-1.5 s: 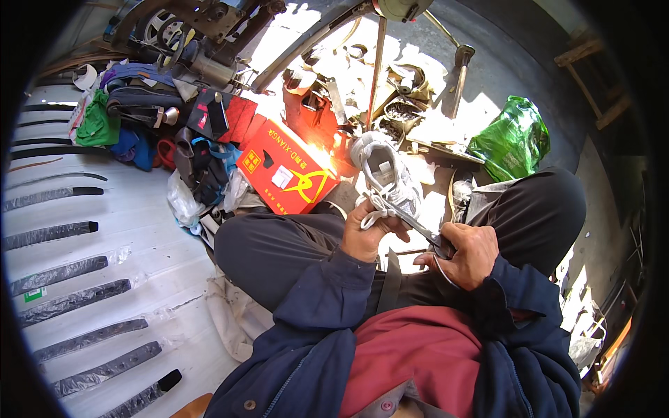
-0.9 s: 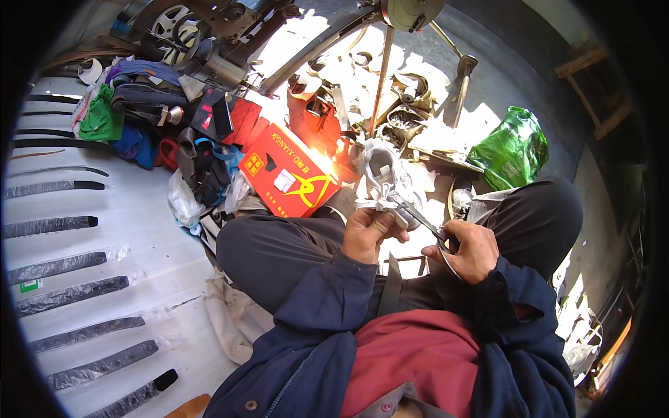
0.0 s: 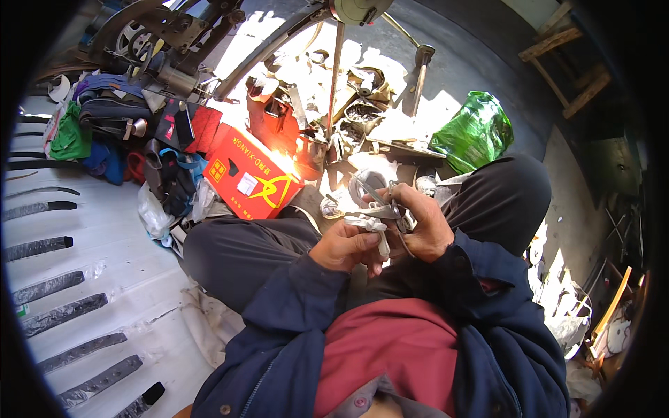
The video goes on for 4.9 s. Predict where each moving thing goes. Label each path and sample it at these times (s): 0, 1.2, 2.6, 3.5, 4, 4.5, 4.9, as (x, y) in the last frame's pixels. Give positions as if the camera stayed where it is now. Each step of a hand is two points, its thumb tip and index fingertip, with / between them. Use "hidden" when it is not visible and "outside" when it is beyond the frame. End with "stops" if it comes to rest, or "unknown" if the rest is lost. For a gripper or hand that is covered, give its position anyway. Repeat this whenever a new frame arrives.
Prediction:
small white sneaker: (375, 201) (391, 264) (348, 258) (343, 252) stops
large black scissors: (393, 210) (400, 206) (400, 236) (400, 235) (402, 235) (406, 231) (408, 224)
left hand: (372, 234)/(385, 240) (354, 210)/(370, 216) (350, 208)/(364, 207) (344, 210)/(357, 212) (346, 213)/(358, 216) (343, 209)/(360, 205) (345, 205)/(360, 215)
right hand: (387, 221)/(383, 200) (382, 237)/(386, 216) (412, 246)/(404, 264) (408, 243)/(409, 268) (419, 241)/(411, 268) (437, 230)/(413, 265) (431, 232)/(416, 261)

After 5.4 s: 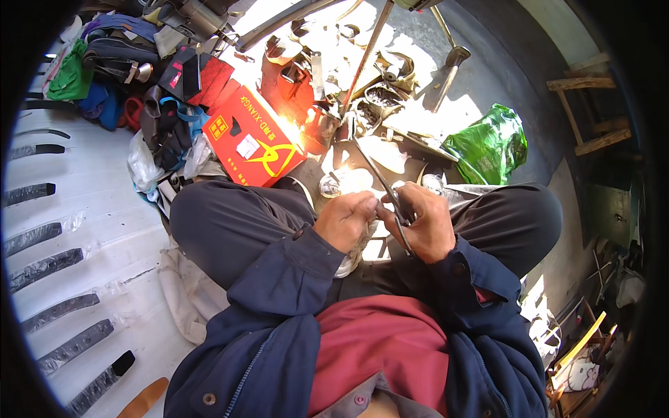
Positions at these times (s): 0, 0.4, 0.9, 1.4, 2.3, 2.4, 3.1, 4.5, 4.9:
small white sneaker: (354, 251) (351, 257) (350, 260) (350, 260) (352, 252) (351, 253) (350, 254) (351, 240) (327, 211)
large black scissors: (392, 199) (425, 182) (393, 202) (428, 181) (415, 249) (415, 250) (415, 252) (391, 162) hidden
left hand: (373, 201)/(375, 214) (375, 213)/(382, 220) (374, 216)/(379, 219) (377, 214)/(381, 219) (366, 219)/(380, 220) (367, 221)/(381, 221) (371, 226)/(380, 228) (365, 189)/(370, 215) (323, 170)/(340, 186)
right hand: (384, 210)/(396, 203) (412, 189)/(416, 189) (391, 216)/(395, 210) (409, 198)/(407, 199) (456, 233)/(422, 294) (455, 233)/(422, 294) (448, 237)/(419, 288) (385, 160)/(390, 156) (385, 117)/(392, 117)

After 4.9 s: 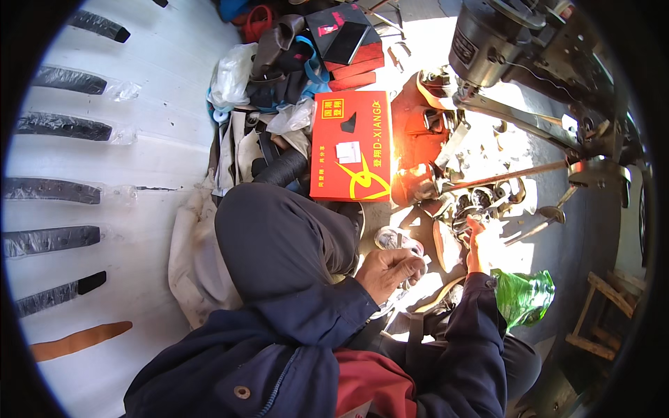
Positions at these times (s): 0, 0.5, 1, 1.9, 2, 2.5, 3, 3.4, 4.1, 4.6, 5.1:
small white sneaker: (395, 291) (405, 264) (436, 306) (437, 326) (436, 326) (425, 319) (436, 318) (435, 320) (430, 314) (430, 313) (421, 313)
left hand: (421, 260)/(418, 275) (364, 206)/(384, 223) (379, 274)/(403, 270) (410, 326)/(416, 316) (412, 324)/(418, 309) (413, 317)/(420, 300) (420, 314)/(418, 300) (412, 317)/(410, 308) (410, 315)/(405, 304) (411, 310)/(423, 304) (407, 312)/(412, 308)
right hand: (469, 217)/(473, 218) (454, 224)/(437, 223) (479, 298)/(455, 261) (464, 316)/(448, 291) (462, 317)/(448, 289) (445, 324)/(453, 280) (455, 314)/(450, 283) (460, 305)/(449, 288) (452, 306)/(449, 278) (450, 298)/(448, 276) (437, 299)/(440, 276)

